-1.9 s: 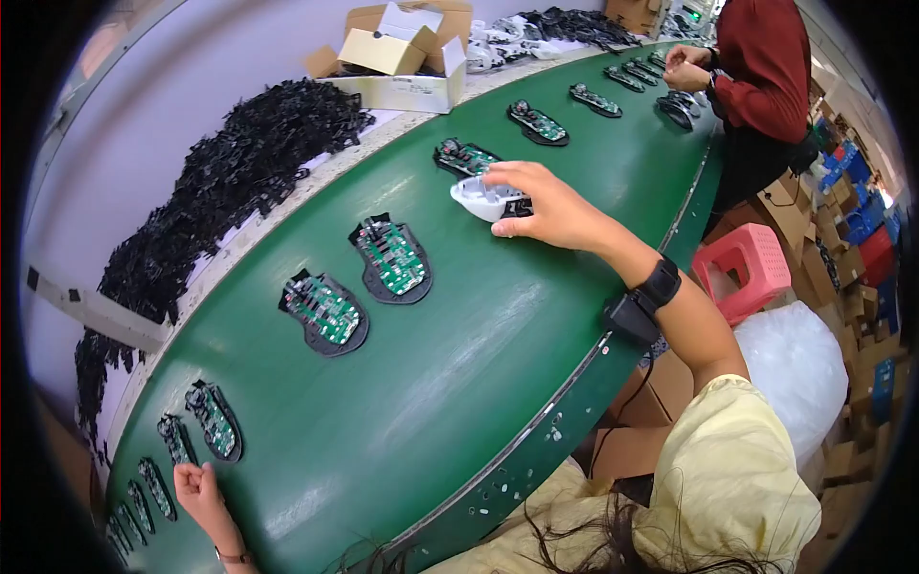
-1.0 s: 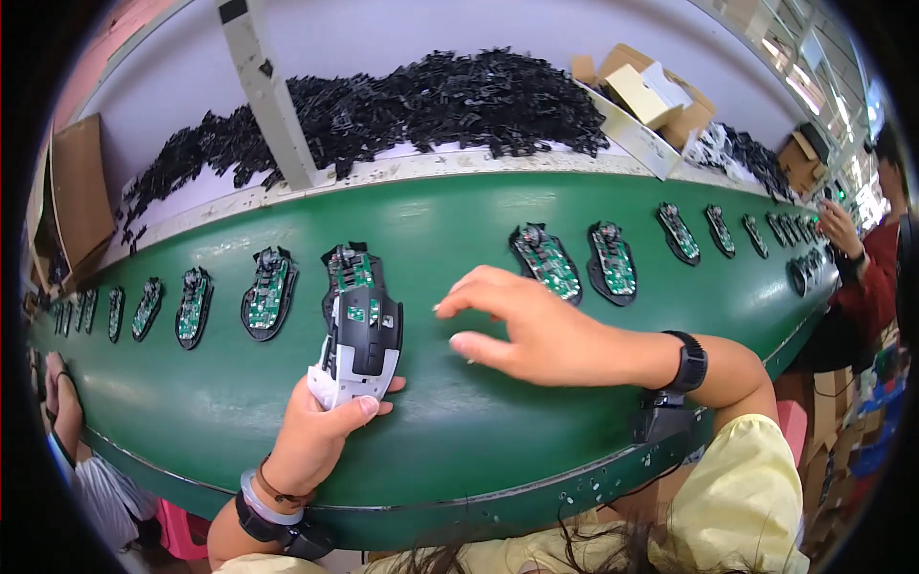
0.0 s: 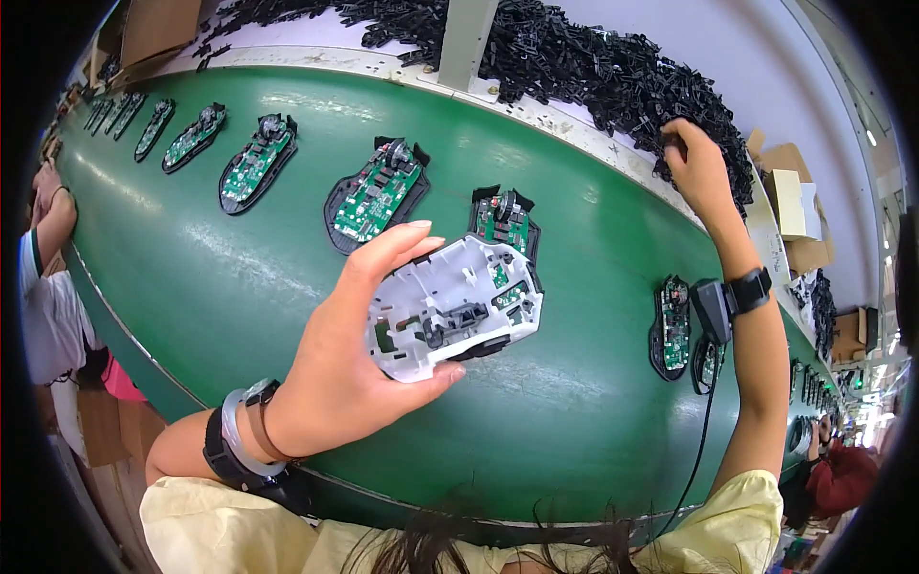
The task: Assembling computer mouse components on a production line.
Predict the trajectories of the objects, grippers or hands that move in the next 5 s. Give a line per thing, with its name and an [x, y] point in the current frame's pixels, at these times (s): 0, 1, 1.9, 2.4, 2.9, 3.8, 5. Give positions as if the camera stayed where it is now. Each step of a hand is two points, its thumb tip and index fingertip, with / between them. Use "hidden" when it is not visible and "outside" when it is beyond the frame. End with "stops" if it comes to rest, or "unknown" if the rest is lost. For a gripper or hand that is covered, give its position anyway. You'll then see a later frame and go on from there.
white and black mouse top shell: [452, 306] [445, 308] [406, 267] [388, 269] [404, 271] [443, 353] [439, 382]
small black plastic button piece: hidden [601, 262] [692, 176] hidden hidden hidden hidden
left hand: [457, 369]/[421, 224] [447, 369]/[407, 229] [354, 260]/[419, 248] [332, 239]/[435, 240] [407, 332]/[418, 259] [428, 397]/[424, 337] [392, 382]/[425, 331]
right hand: [673, 146]/[667, 130] [605, 282]/[610, 281] [698, 183]/[695, 169] [685, 167]/[686, 137] [436, 371]/[458, 190] [455, 417]/[500, 254] [447, 444]/[504, 296]

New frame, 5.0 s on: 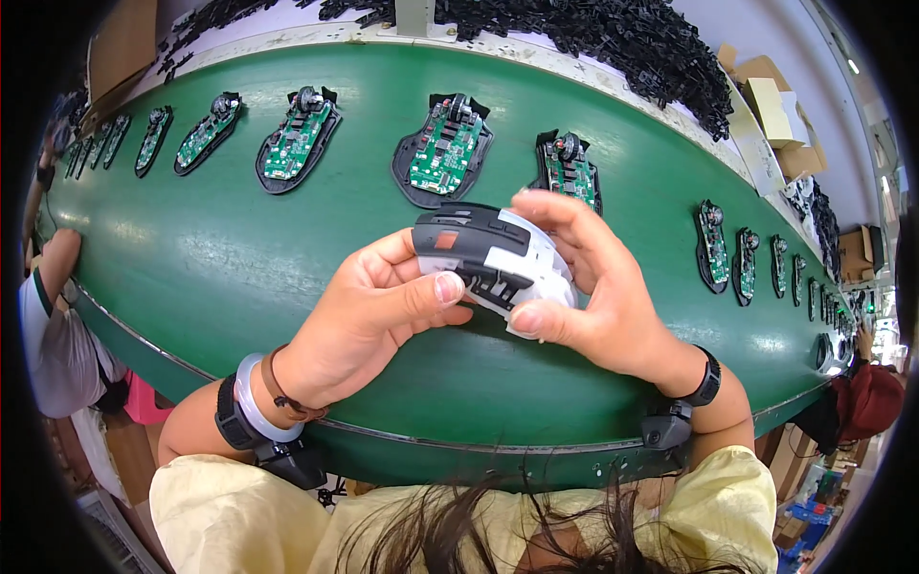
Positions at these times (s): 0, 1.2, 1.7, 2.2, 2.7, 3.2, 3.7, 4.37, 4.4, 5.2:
white and black mouse top shell: [492, 261] [474, 276] [482, 264] [476, 264] [770, 313] [794, 360] stops
left hand: [449, 274]/[467, 237] [446, 308]/[462, 300] [447, 322]/[460, 283] [428, 329]/[447, 278] [435, 357]/[450, 317] [435, 361]/[450, 325] [398, 339]/[399, 335] [398, 350]/[405, 343] [399, 350]/[406, 342] [405, 334]/[401, 330]
right hand: [508, 328]/[531, 190] [502, 341]/[491, 228] [491, 331]/[513, 225] [480, 325]/[527, 216] [762, 333]/[801, 316] [709, 303]/[735, 276] [530, 386]/[533, 370] [549, 375]/[558, 369] [549, 375]/[560, 368] [566, 356]/[581, 358]

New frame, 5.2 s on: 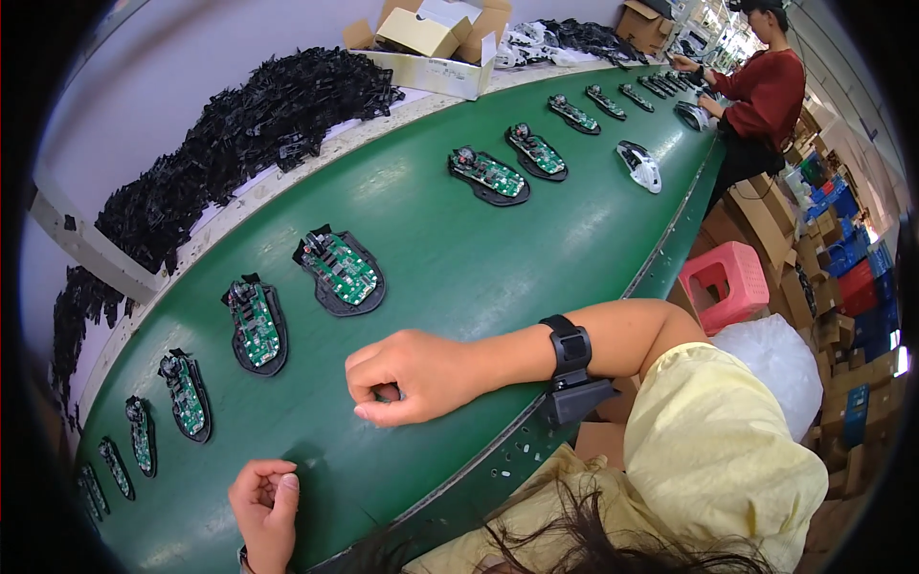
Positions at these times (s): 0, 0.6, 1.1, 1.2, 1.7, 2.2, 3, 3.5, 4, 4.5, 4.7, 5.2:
left hand: [289, 473]/[287, 472] [303, 459]/[300, 451] [257, 444]/[258, 441] [239, 445]/[245, 445] [350, 452]/[343, 447] [354, 462]/[355, 458] unknown
right hand: [362, 412]/[380, 401] [377, 386]/[401, 378] [610, 370]/[620, 367] [622, 370]/[633, 355] [596, 360]/[607, 347] [592, 369]/[599, 365] [636, 327]/[645, 304] [677, 260]/[691, 239] [394, 308]/[359, 306] [379, 513]/[345, 503] [376, 501]/[345, 501] [356, 482]/[339, 480]

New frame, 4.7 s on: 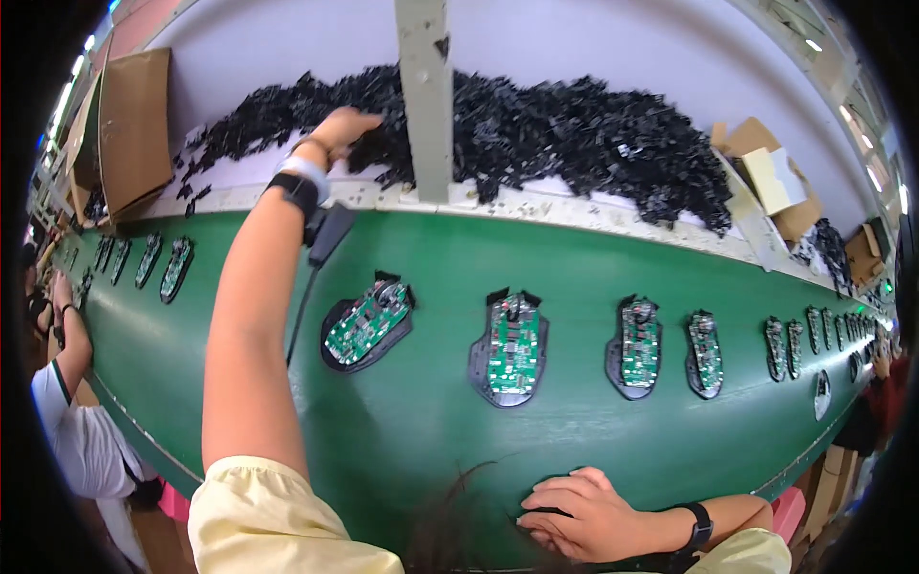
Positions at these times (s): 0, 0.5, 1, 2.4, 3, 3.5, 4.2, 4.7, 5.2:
left hand: [387, 119]/[365, 120] [397, 404]/[387, 329] [352, 525]/[355, 516] [375, 515]/[390, 509] [369, 514]/[370, 497] [350, 508]/[351, 496] [338, 504]/[340, 502] [330, 494]/[332, 490] [336, 470]/[339, 463]
right hand: [542, 536]/[523, 525] [542, 513]/[534, 505] [536, 478]/[532, 473] [653, 521]/[651, 512] [646, 529]/[644, 521] [637, 510]/[641, 499] [585, 546]/[581, 510] [571, 509]/[557, 468] [486, 522]/[456, 492]

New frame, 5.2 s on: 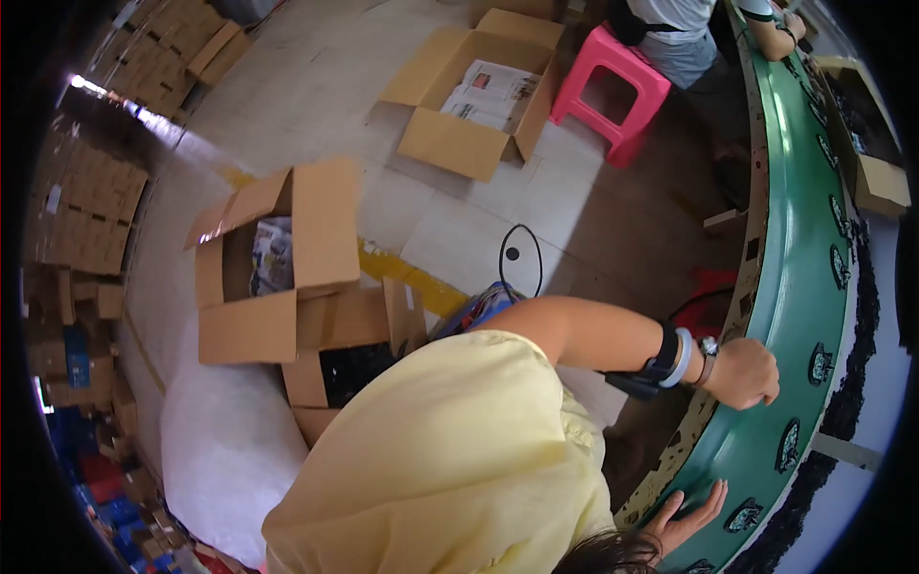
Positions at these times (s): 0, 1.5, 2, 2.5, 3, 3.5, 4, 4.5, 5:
left hand: [757, 398]/[759, 402] [729, 339]/[721, 323] [714, 304]/[735, 304] [717, 416]/[737, 402] [701, 431]/[713, 419] [703, 442]/[709, 429] [657, 499]/[663, 485] [645, 527]/[647, 510] [605, 530]/[602, 516]
right hand: [685, 496]/[721, 485] [681, 435]/[696, 436] [627, 549]/[651, 543] outside outside outside outside [330, 478]/[327, 472] [357, 511]/[355, 505]

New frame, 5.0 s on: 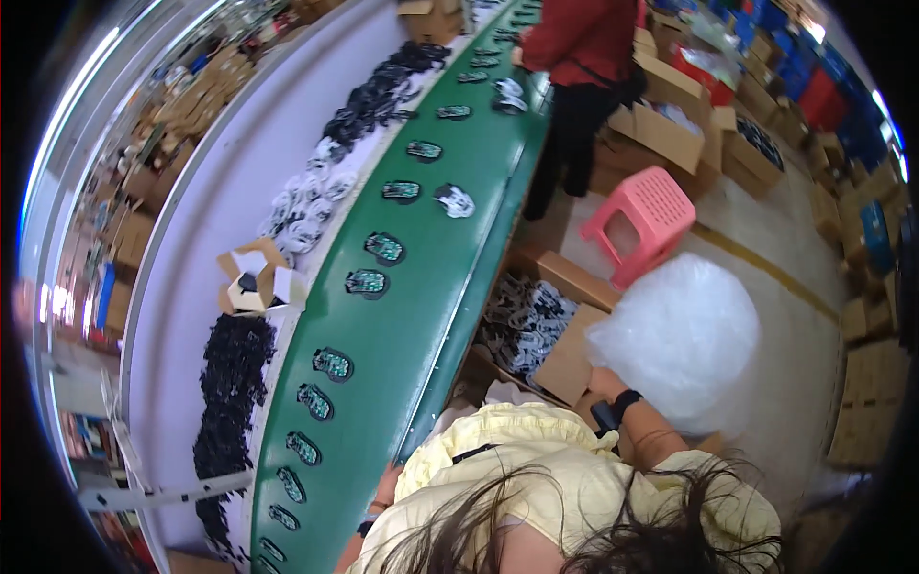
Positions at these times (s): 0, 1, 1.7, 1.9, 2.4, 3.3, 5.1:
white and black mouse top shell: hidden hidden [508, 92] [508, 92] [508, 92] [448, 256] [338, 332]
left hand: [405, 466]/[407, 462] [425, 486]/[434, 490] [403, 458]/[408, 456] [407, 463]/[410, 460] [425, 488]/[424, 483] [407, 468]/[392, 461] [304, 344]/[285, 332]
right hand: [585, 384]/[587, 380] [512, 352]/[520, 347] [497, 337]/[512, 338] [495, 337]/[512, 337] [507, 337]/[518, 329] [435, 260]/[434, 243] [303, 336]/[301, 323]

